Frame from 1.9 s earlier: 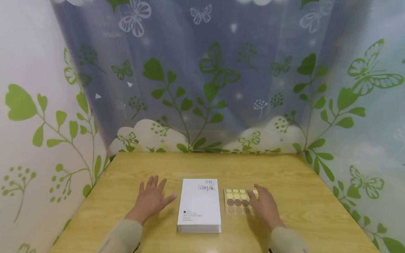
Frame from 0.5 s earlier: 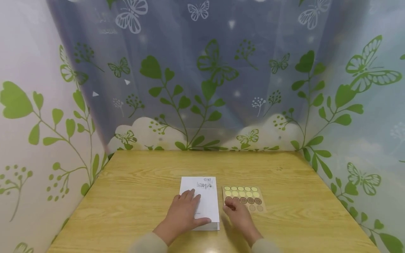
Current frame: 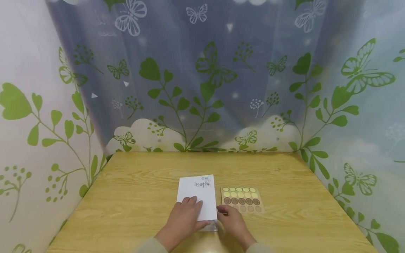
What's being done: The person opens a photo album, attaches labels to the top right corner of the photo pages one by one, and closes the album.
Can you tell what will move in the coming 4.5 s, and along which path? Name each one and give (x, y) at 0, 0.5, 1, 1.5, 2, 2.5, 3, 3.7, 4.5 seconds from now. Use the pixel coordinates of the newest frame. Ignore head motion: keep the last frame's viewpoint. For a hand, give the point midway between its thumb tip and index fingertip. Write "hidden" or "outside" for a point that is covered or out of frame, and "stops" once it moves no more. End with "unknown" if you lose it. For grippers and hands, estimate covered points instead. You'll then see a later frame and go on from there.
white photo album: (197, 202) (196, 200) (196, 201) (191, 202) (183, 202) (176, 202) (171, 204) stops
left hand: (205, 209) (200, 198) (190, 192) (169, 187) (150, 189) (138, 197) (132, 206) unknown
right hand: (215, 205) (211, 208) (211, 208) (210, 208) (208, 209) (206, 209) stops

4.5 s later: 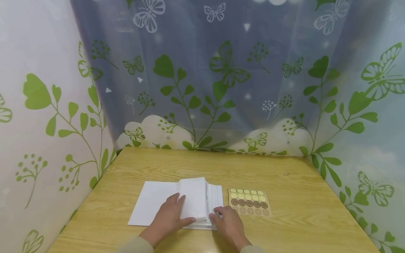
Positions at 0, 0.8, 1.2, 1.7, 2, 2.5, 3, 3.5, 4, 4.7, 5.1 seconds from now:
white photo album: (178, 204) (178, 204) (178, 204) (179, 204) (178, 204) (178, 204) (178, 204) (178, 204) (178, 204) (183, 204) (189, 204)
left hand: (189, 203) (197, 205) (197, 203) (195, 200) (191, 197) (186, 197) (181, 195) (174, 194) (164, 194) (152, 196) (154, 203)

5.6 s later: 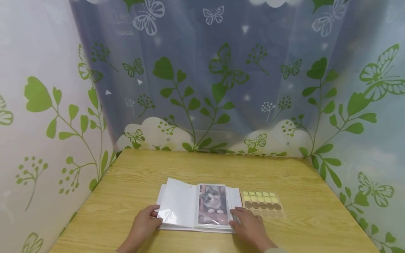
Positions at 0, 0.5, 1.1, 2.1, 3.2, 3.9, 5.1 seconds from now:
sheet of round stickers: (261, 204) (261, 204) (261, 204) (261, 204) (261, 204) (261, 204) (275, 197)
round tan sticker: (235, 211) (235, 211) (235, 211) (235, 211) (235, 211) (235, 211) (252, 211)
left hand: (162, 209) (164, 213) (162, 210) (187, 195) (232, 189) (243, 196) (242, 200)

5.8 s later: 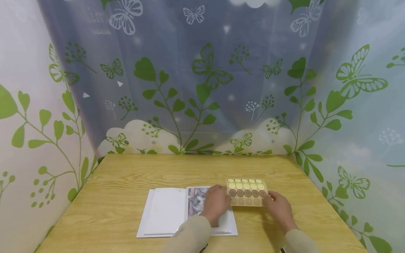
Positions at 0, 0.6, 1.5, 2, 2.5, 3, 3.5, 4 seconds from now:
sheet of round stickers: (247, 192) (237, 187) (222, 188) (216, 189) (210, 192) stops
round tan sticker: (234, 201) (221, 194) (206, 193) (201, 193) (201, 195) (202, 198) stops
left hand: (226, 188) (216, 184) (203, 190) (199, 192) (199, 194) (201, 196) stops
right hand: (263, 189) (255, 187) (242, 189) (237, 187) (216, 189) (205, 196) stops

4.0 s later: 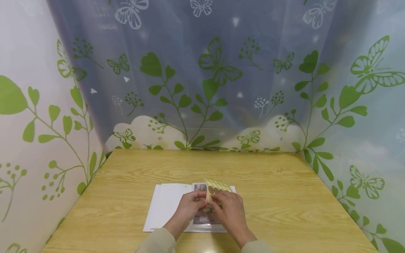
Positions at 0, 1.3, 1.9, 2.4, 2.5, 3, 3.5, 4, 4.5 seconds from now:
sheet of round stickers: (218, 189) (219, 190) (220, 190) (220, 189) (220, 189) (220, 190) (219, 193) (233, 197) (252, 206)
round tan sticker: (209, 197) (211, 198) (211, 198) (212, 197) (213, 197) (217, 195) (224, 193) (249, 187) (257, 186)
left hand: (208, 195) (210, 196) (209, 195) (208, 193) (208, 193) (207, 191) (204, 191) (216, 192) (233, 199)
right hand: (211, 196) (213, 196) (212, 196) (214, 195) (214, 194) (220, 192) (226, 190) (247, 183) (257, 184)

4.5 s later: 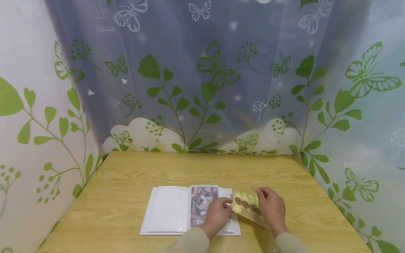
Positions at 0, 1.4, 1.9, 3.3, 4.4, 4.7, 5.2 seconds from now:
sheet of round stickers: (249, 208) (263, 215) stops
round tan sticker: (254, 188) (242, 191) (235, 190) (220, 185) (215, 188) stops
left hand: (230, 202) (205, 199) (203, 201) (204, 204) stops
right hand: (255, 187) (242, 188) (234, 187) (220, 182) (215, 185) stops

